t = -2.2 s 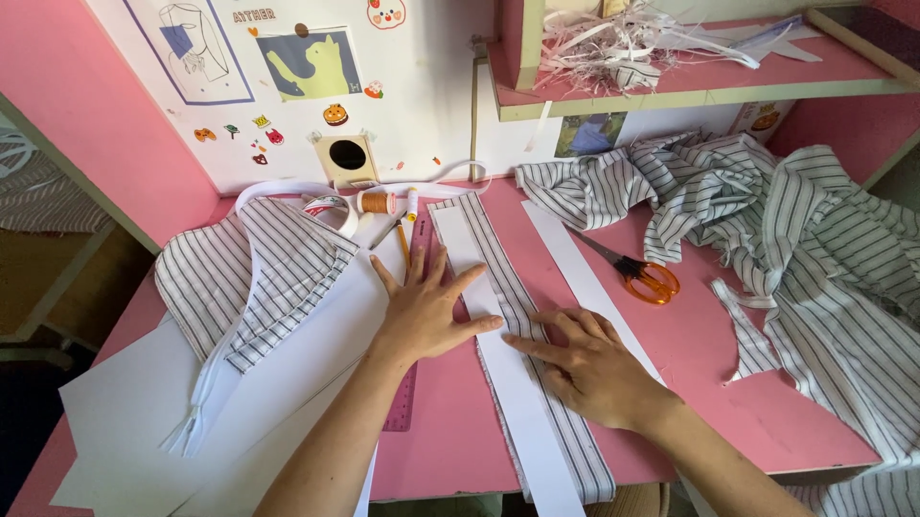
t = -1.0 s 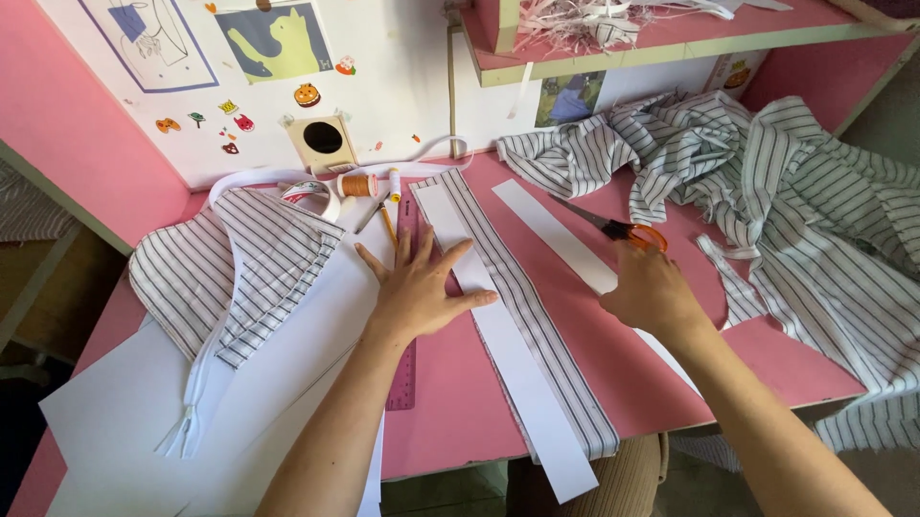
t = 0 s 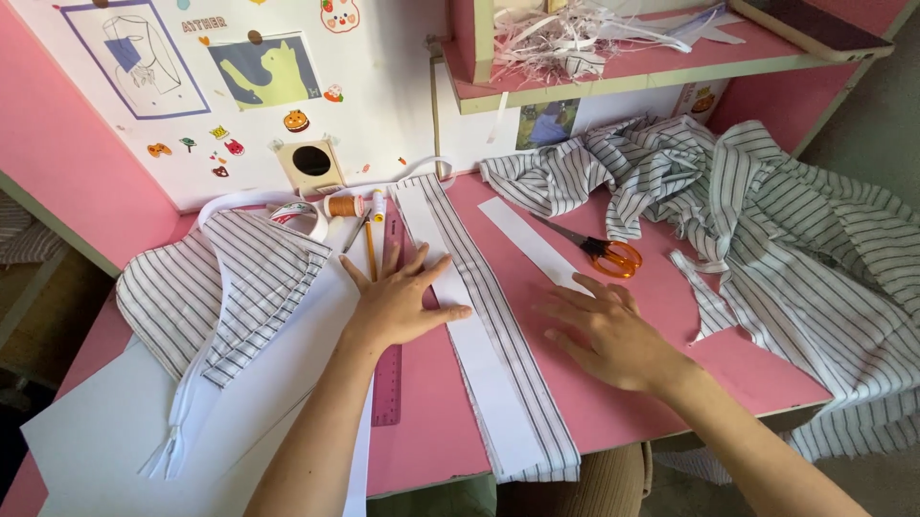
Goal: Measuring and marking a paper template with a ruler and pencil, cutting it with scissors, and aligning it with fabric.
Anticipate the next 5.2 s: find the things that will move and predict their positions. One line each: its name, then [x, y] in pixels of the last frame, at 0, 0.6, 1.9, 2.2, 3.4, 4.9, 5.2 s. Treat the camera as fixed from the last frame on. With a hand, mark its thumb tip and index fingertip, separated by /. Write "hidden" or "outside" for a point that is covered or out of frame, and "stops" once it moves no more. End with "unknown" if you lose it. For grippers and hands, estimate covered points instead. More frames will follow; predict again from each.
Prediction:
white paper template strip: [467, 326] [462, 321] [583, 317] [582, 355] [586, 327] [586, 327] hidden
long striped fabric strip: [497, 320] [496, 310] [589, 391] [597, 428] [629, 468] [570, 313] [570, 315]
left hand: [473, 307]/[448, 257] [430, 254]/[418, 245] [558, 373]/[550, 328] [510, 388]/[514, 371] [483, 223]/[487, 178] [423, 190]/[418, 186] [443, 193]/[433, 175]
right hand: [548, 338]/[536, 316] [465, 379]/[468, 349] [635, 360]/[582, 356] [672, 410]/[643, 403] [842, 501]/outside [733, 404]/[713, 404] [733, 414]/[761, 410]

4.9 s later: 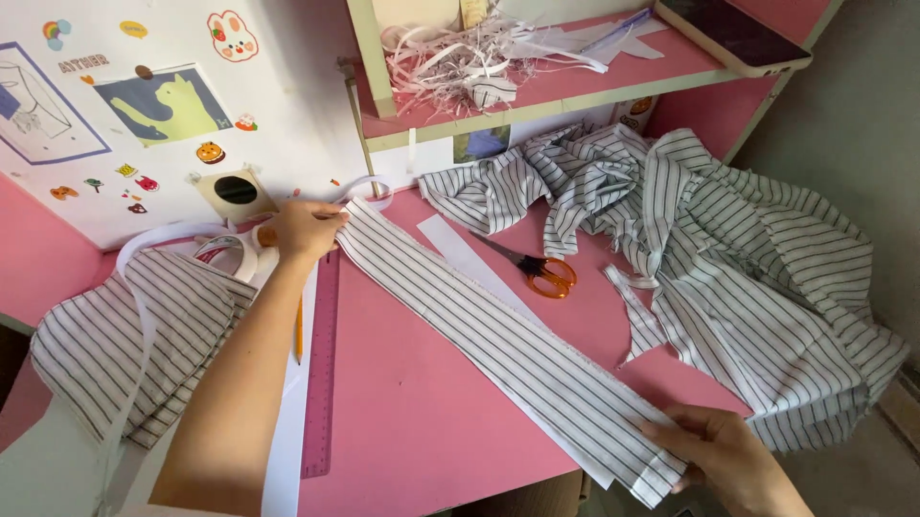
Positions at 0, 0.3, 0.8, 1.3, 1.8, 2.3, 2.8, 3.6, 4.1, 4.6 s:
long striped fabric strip: [496, 342] [495, 345] [491, 344] [477, 354] stops
left hand: [348, 217]/[343, 211] [367, 220]/[357, 201] [436, 332]/[426, 295] [434, 334]/[430, 313] [422, 316]/[421, 287] [434, 321]/[422, 283] [415, 315]/[403, 276] [438, 335]/[431, 304] [446, 343]/[432, 304] [446, 343]/[432, 305]
right hand: [648, 430]/[632, 426] [650, 437]/[677, 431] [530, 328]/[523, 308] [495, 350]/[485, 326] [500, 343]/[494, 318] [498, 352]/[490, 336] [501, 354]/[492, 337] [494, 356]/[493, 339] [509, 352]/[501, 342] [506, 353]/[502, 348]

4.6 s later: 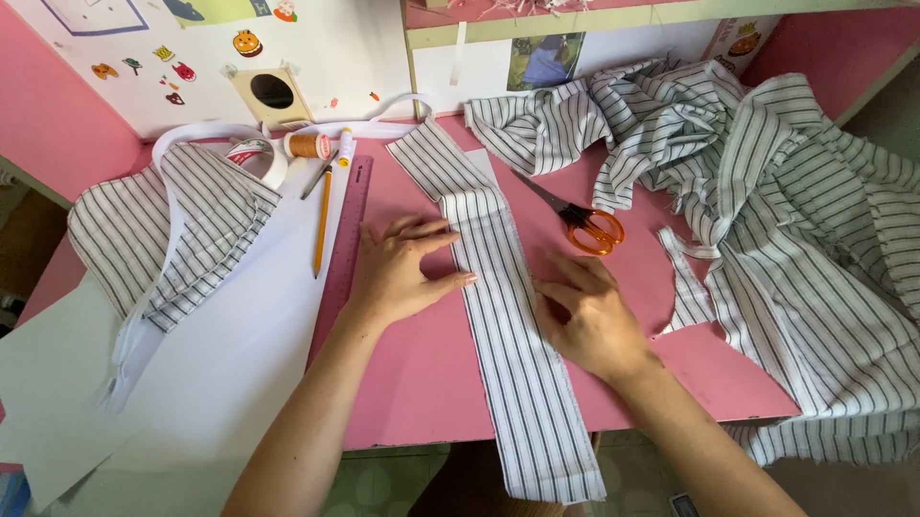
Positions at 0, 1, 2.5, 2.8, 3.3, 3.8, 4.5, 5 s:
white paper template strip: hidden hidden hidden [282, 272] [536, 399] [454, 341] [468, 334] [464, 313]
long striped fabric strip: [502, 299] [502, 299] [454, 305] [431, 307] [574, 411] [500, 383] [490, 374] [478, 365]
left hand: [471, 278]/[462, 236] [473, 306]/[476, 250] [355, 332]/[362, 289] [353, 334]/[357, 278] [381, 379]/[353, 354] [284, 341]/[280, 334] [302, 393]/[294, 392] [195, 353]/[214, 369]
right hand: [535, 298]/[530, 292] [535, 299]/[534, 285] [476, 426]/[454, 380] [555, 418]/[503, 384] [676, 380]/[628, 358] [587, 345]/[585, 343] [567, 334]/[568, 322] [565, 308]/[564, 304]

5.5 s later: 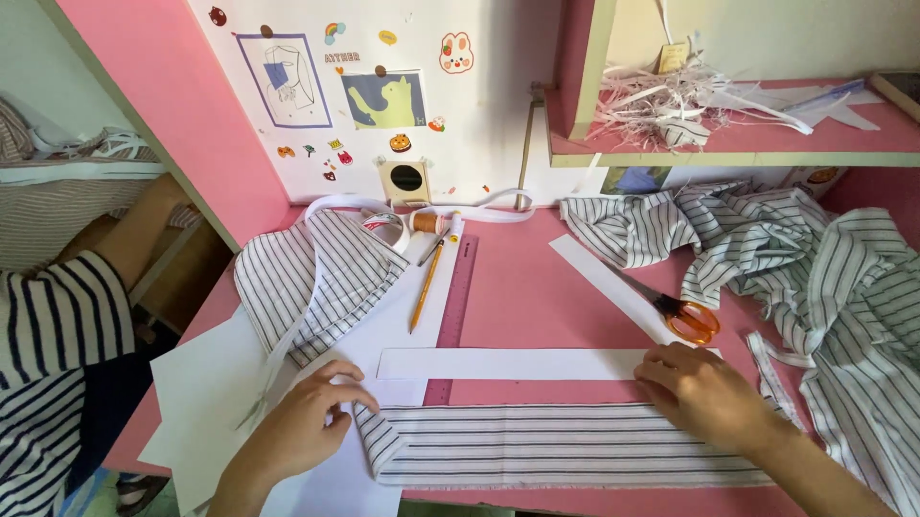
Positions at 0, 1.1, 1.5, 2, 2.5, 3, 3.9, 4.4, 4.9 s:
white tape roll: [385, 230] [409, 206] [550, 294] [581, 289] [571, 297] [566, 298] [567, 301] [546, 290] [677, 351]
left hand: [341, 417]/[376, 412] [422, 210]/[415, 224] [542, 277]/[530, 300] [556, 304]/[555, 313] [558, 305]/[554, 310] [557, 317]/[553, 306] [538, 287]/[542, 283] [504, 278]/[503, 274] [397, 322]/[396, 315]
right hand: [638, 385]/[639, 376] [629, 356]/[629, 360] [566, 303]/[558, 267] [572, 302]/[559, 282] [575, 286]/[557, 282] [595, 304]/[570, 278] [574, 293]/[572, 279] [556, 333]/[565, 320] [638, 376]/[657, 378]

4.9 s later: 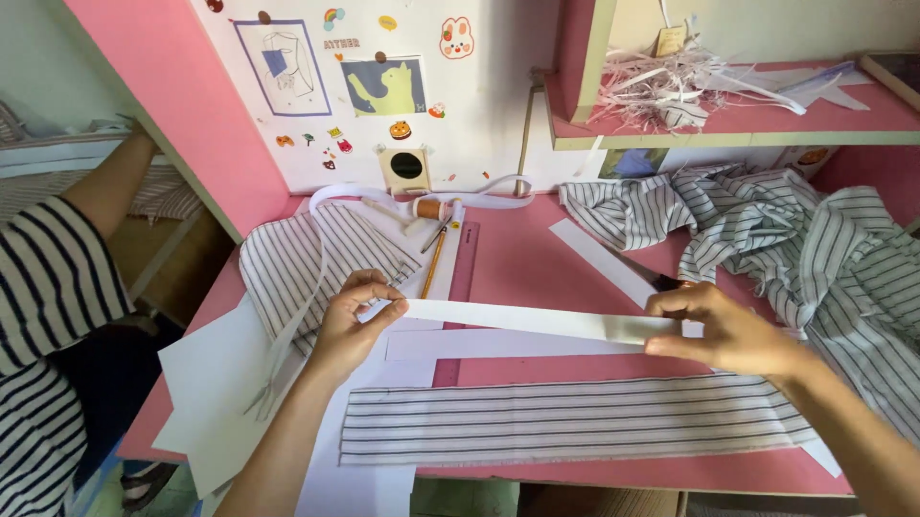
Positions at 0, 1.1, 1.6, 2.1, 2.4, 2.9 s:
white tape roll: [678, 322] [749, 308] [741, 316] [735, 314] [739, 312] [751, 312]
left hand: [406, 305]/[403, 299] [381, 337]/[382, 331] stops
right hand: [641, 348]/[659, 349] [746, 341]/[748, 314] [730, 346]/[738, 333] stops

